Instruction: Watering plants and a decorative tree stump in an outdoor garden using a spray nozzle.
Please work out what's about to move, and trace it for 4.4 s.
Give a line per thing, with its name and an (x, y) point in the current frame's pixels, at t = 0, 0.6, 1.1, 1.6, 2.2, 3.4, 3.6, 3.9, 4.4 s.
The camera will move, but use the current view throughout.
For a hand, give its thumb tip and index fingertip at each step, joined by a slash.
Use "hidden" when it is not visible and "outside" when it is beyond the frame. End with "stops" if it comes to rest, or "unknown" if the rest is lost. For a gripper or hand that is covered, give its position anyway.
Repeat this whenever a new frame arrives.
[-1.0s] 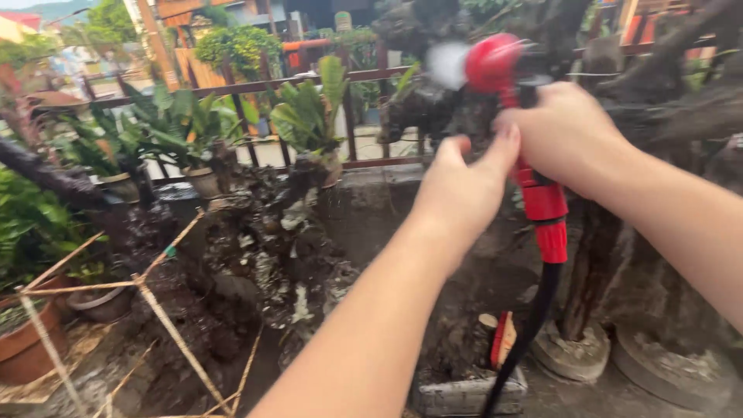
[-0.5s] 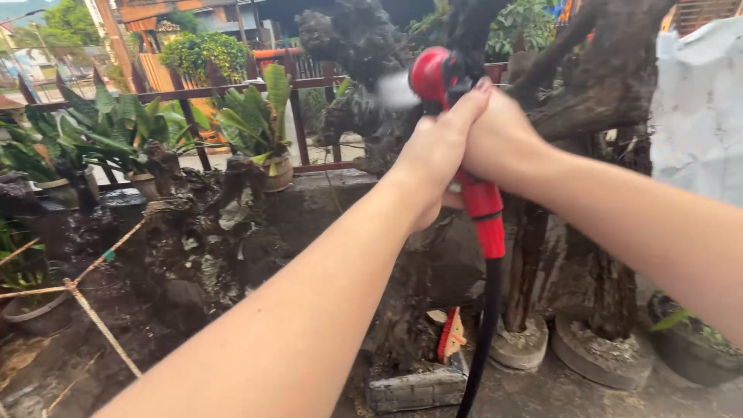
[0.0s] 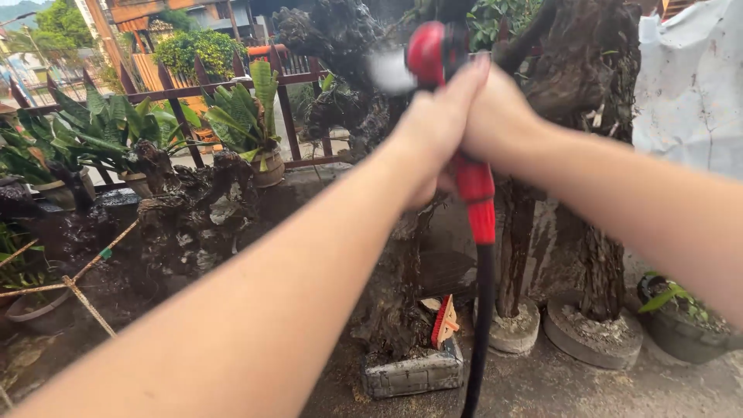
red spray nozzle with black hose: (457, 118) (520, 172) (537, 344) (527, 333) (457, 315) (186, 234) (104, 236) (53, 204) outside
left hand: (482, 52)/(469, 97) (557, 131)/(514, 151) (590, 314)/(541, 317) (576, 303)/(543, 296) (486, 286)/(463, 289) (207, 187)/(183, 195) (119, 187)/(87, 192) (63, 165)/(49, 168) outside
right hand: (437, 101)/(439, 108) (496, 148)/(513, 166) (508, 320)/(511, 333) (507, 314)/(515, 328) (431, 301)/(437, 310) (157, 223)/(185, 227) (67, 228)/(96, 234) (16, 189)/(34, 208) outside

